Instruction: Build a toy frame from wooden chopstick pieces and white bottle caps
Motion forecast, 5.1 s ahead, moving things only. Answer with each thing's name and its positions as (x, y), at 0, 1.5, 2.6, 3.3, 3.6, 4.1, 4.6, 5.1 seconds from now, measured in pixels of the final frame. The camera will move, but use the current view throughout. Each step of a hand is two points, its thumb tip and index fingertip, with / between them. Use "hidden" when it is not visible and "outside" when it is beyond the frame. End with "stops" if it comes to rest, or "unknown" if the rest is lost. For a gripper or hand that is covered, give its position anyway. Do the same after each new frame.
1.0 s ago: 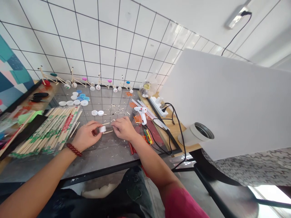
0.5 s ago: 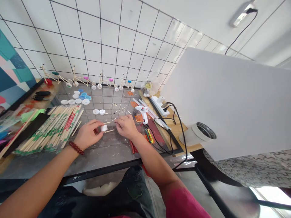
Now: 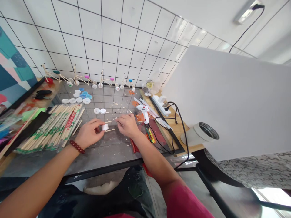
white bottle cap assembly with wooden sticks: (105, 127) (105, 126) (104, 121) (102, 119) (104, 120) (107, 123) (103, 122) (101, 121)
left hand: (104, 129)/(105, 126) (104, 129)/(105, 125) (103, 124)/(101, 121) (102, 123)/(100, 119) (107, 125)/(101, 119) (109, 128)/(104, 122) (105, 124)/(105, 119) (103, 121)/(102, 118)
right hand: (118, 123)/(115, 122) (113, 133)/(111, 127) (107, 128)/(107, 125) (110, 124)/(111, 116) (108, 126)/(109, 117) (107, 126)/(108, 122) (111, 123)/(111, 115) (113, 121)/(114, 114)

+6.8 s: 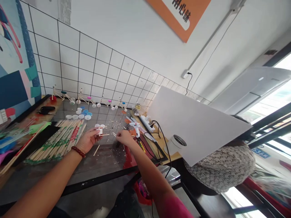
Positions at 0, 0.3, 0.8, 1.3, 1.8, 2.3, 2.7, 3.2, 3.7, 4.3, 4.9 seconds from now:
white bottle cap assembly with wooden sticks: (100, 131) (100, 131) (101, 132) (102, 133) (99, 130) (98, 133) (95, 135) (97, 137) (99, 140) (99, 137) (99, 136)
short wooden chopstick piece: (115, 135) (112, 130) (110, 131) (109, 132) (111, 140) stops
red-handled pliers: (127, 156) (127, 156) (127, 156) (127, 156) (127, 156) (129, 143) (131, 141) (117, 139) (115, 138) (127, 140) (125, 141)
left hand: (101, 130)/(101, 127) (101, 130)/(101, 128) (102, 132)/(103, 129) (102, 132)/(102, 129) (99, 130)/(99, 127) (101, 131)/(99, 129) (102, 131)/(98, 130) (104, 132)/(101, 131) (107, 135)/(105, 134) (103, 133)/(104, 131) (104, 135)/(102, 130)
right hand: (117, 138)/(116, 138) (109, 131)/(109, 131) (110, 132)/(109, 131) (109, 133)/(108, 133) (124, 141)/(125, 141) (126, 153)/(130, 150) (129, 142)/(133, 147) (118, 151)/(114, 144) (118, 152)/(113, 145) (126, 148)/(126, 147) (124, 147)/(126, 145)

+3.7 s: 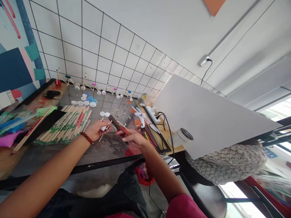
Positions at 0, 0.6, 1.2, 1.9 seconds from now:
red-handled pliers: (120, 128) (132, 130) stops
right hand: (123, 141)/(118, 135) (130, 138)/(130, 136) (128, 137)/(131, 135) (134, 135)/(135, 132)

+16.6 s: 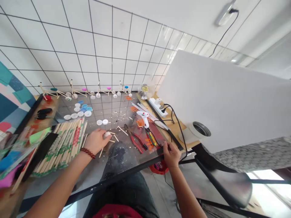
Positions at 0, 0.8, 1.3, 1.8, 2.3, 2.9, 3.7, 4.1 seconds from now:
white bottle cap assembly with wooden sticks: (107, 134) (107, 134) (105, 132) (104, 126) (98, 128) (101, 131) (98, 123) (99, 125)
left hand: (109, 135)/(106, 136) (91, 127)/(92, 124) (91, 127)/(93, 124) (103, 129)/(104, 125) (99, 128)/(99, 127) (103, 128)/(105, 129) (102, 128)/(101, 127) (103, 128)/(102, 127)
right hand: (165, 141)/(163, 144) (114, 135)/(110, 125) (109, 132)/(103, 128) (105, 131)/(106, 124) (111, 127)/(109, 123) (110, 126)/(110, 128) (114, 122)/(110, 128) (108, 128)/(108, 130)

